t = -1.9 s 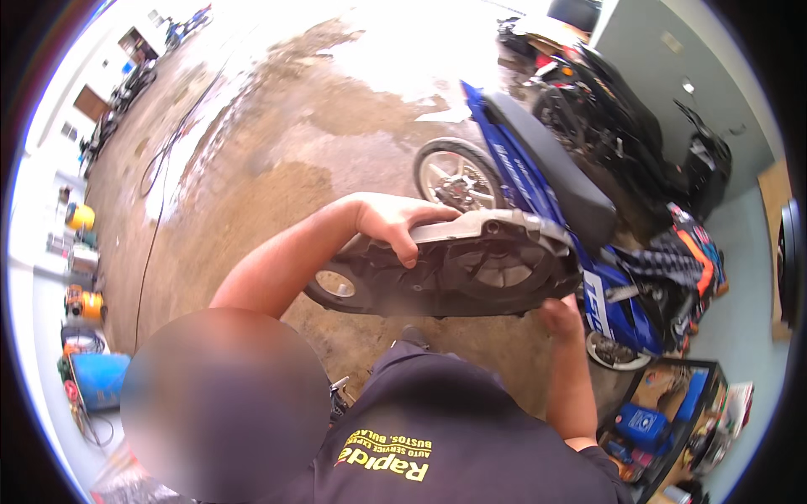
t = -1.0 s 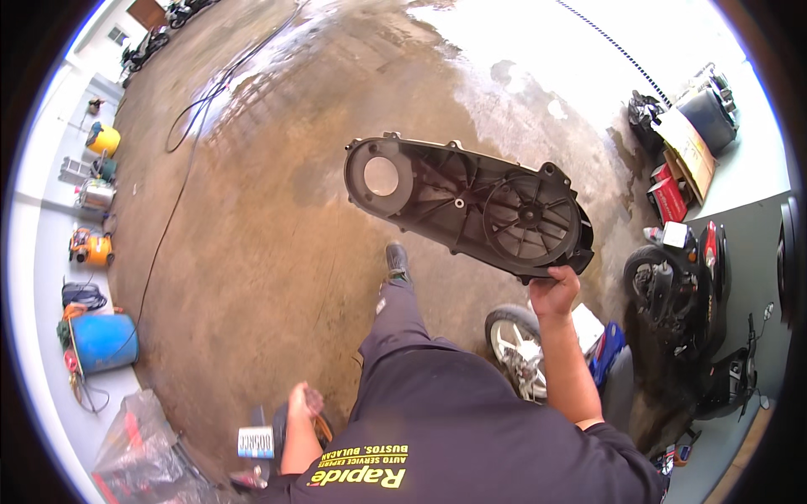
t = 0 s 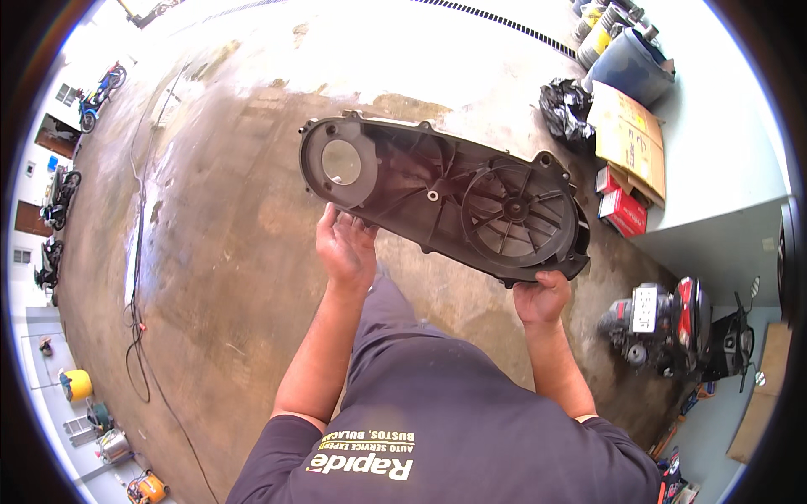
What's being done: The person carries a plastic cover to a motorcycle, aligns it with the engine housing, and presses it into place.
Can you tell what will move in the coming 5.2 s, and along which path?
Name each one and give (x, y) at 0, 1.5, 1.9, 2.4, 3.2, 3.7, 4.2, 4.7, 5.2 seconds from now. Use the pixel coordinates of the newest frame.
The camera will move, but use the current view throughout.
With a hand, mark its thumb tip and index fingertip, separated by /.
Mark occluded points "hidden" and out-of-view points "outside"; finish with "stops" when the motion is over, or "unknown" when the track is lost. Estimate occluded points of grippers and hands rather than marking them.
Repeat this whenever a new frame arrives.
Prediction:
dark gray scooter transmission cover: (441, 198) outside outside outside outside outside outside outside hidden
left hand: (325, 208)/(348, 190) (452, 1)/(447, 4) outside outside outside outside outside outside unknown
right hand: (542, 277)/(533, 237) (552, 1)/(553, 2) outside outside outside outside outside outside unknown

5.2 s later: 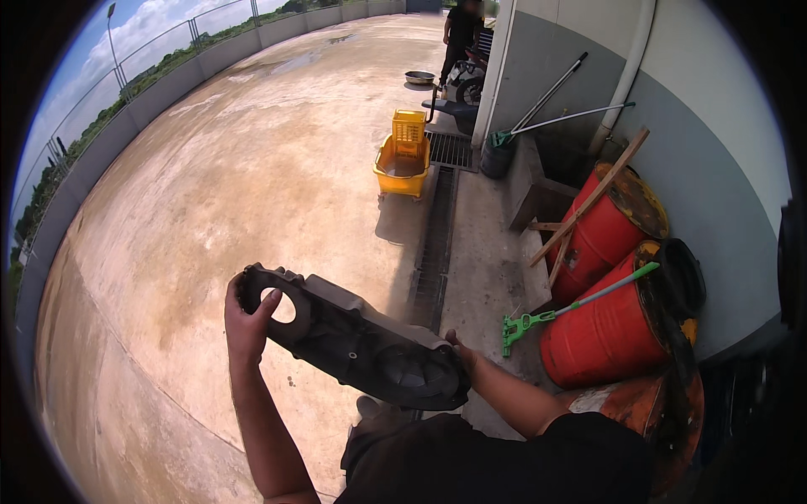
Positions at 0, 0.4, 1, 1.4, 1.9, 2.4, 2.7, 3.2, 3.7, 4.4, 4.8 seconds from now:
dark gray scooter transmission cover: (356, 344) (358, 159) (345, 99) (373, 79) (393, 69) (426, 66) (443, 74) (461, 83) (474, 93) (474, 109) (477, 120)
left hand: (276, 291)/(256, 272) (316, 112)/(303, 103) (327, 82)/(332, 83) (367, 71)/(362, 80) (392, 64)/(391, 72) (428, 59)/(428, 63) (427, 72)/(427, 74) (405, 88)/(403, 90) (470, 82)/(470, 83) (477, 113)/(478, 115) (479, 104)/(481, 106)
right hand: (452, 331)/(413, 345) (405, 194)/(382, 205) (366, 109)/(358, 119) (378, 80)/(378, 90) (395, 66)/(399, 74) (427, 67)/(426, 73) (445, 73)/(442, 76) (465, 81)/(465, 84) (477, 94)/(477, 94) (473, 109)/(475, 111) (476, 120)/(476, 121)

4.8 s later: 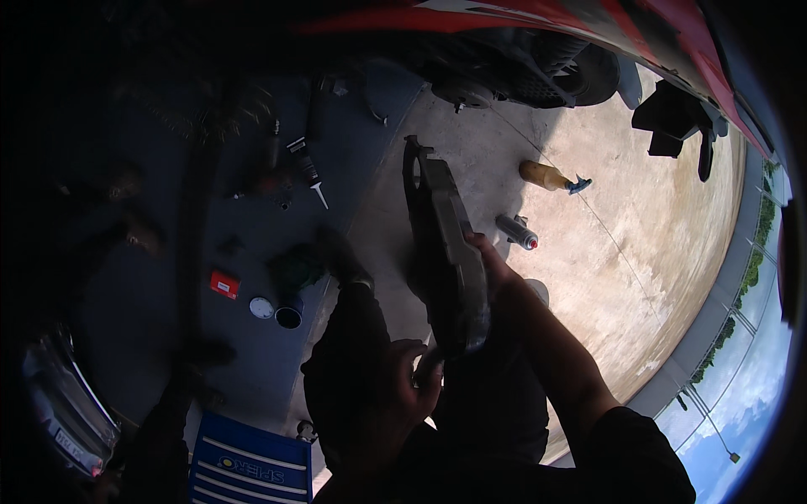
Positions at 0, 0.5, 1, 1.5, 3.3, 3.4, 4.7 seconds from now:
dark gray scooter transmission cover: (446, 246) (373, 180) (375, 132) (386, 127) (408, 88) (407, 88) (400, 81)
left hand: (436, 367)/(424, 350) (327, 136)/(323, 145) (321, 106)/(324, 113) (322, 121)/(339, 105) (334, 73)/(345, 57) (334, 72)/(345, 56) (323, 59)/(314, 47)
right hand: (467, 232)/(439, 249) (382, 175)/(389, 159) (389, 162)/(404, 110) (396, 162)/(393, 112) (446, 116)/(485, 96) (447, 115)/(486, 96) (453, 104)/(455, 94)

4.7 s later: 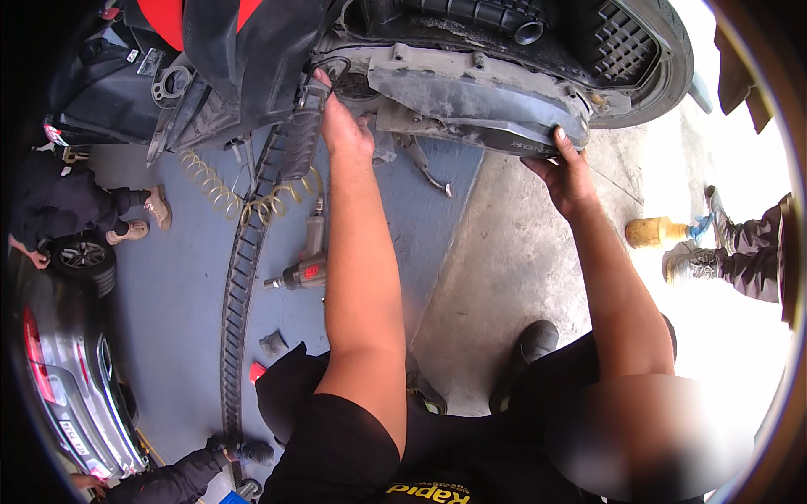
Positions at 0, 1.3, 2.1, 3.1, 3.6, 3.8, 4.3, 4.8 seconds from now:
dark gray scooter transmission cover: (460, 101) (458, 104) (462, 104) (460, 104) (467, 111) stops
left hand: (315, 70)/(321, 76) (339, 74)/(336, 81) (345, 67)/(344, 71) (382, 70)/(364, 69) (379, 79)/(340, 71) (391, 83)/(341, 66) (392, 80)/(345, 63) (385, 79)/(353, 69)
right hand: (559, 128)/(553, 126) (568, 128)/(551, 127) (575, 120)/(553, 124) stops

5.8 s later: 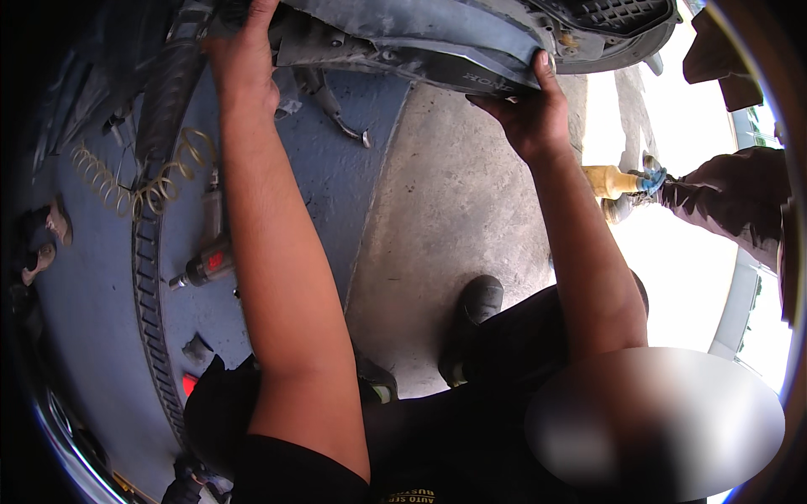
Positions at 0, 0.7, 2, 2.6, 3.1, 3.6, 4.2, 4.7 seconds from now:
dark gray scooter transmission cover: (397, 40) (393, 31) (401, 30) (411, 28) (400, 38) (394, 36) (384, 42) (379, 38)
left hand: (201, 11)/outside outside/(243, 3) outside/(210, 7) outside outside/(231, 1) outside/(230, 3) (229, 8)/(197, 42) (230, 8)/(198, 36)
right hand: (545, 51)/(505, 53) (534, 57)/(502, 65) (497, 40)/(500, 70) (495, 42)/(505, 74) (492, 37)/(508, 86) (512, 44)/(501, 78) (533, 64)/(501, 69) (537, 61)/(501, 70)

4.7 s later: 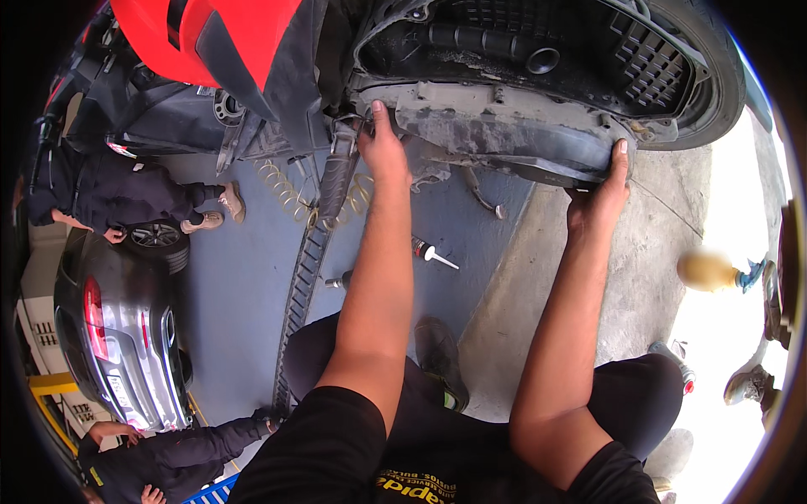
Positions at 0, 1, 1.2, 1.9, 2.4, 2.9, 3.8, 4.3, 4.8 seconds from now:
dark gray scooter transmission cover: (494, 134) (502, 134) (508, 133) (524, 129) (526, 129) (523, 127) (524, 130) (528, 126) (523, 123)
left hand: (378, 104)/(362, 112) (371, 96)/(356, 110) (358, 98)/(355, 100) (442, 114)/(396, 116) (430, 112)/(387, 122) (442, 104)/(383, 128) (452, 103)/(389, 128) (447, 102)/(385, 129) (439, 105)/(381, 127)
right hand: (627, 147)/(608, 154) (624, 147)/(614, 165) (611, 148)/(610, 154) (626, 163)/(629, 175) (639, 155)/(621, 145) (631, 146)/(619, 158) (630, 143)/(617, 153) stops

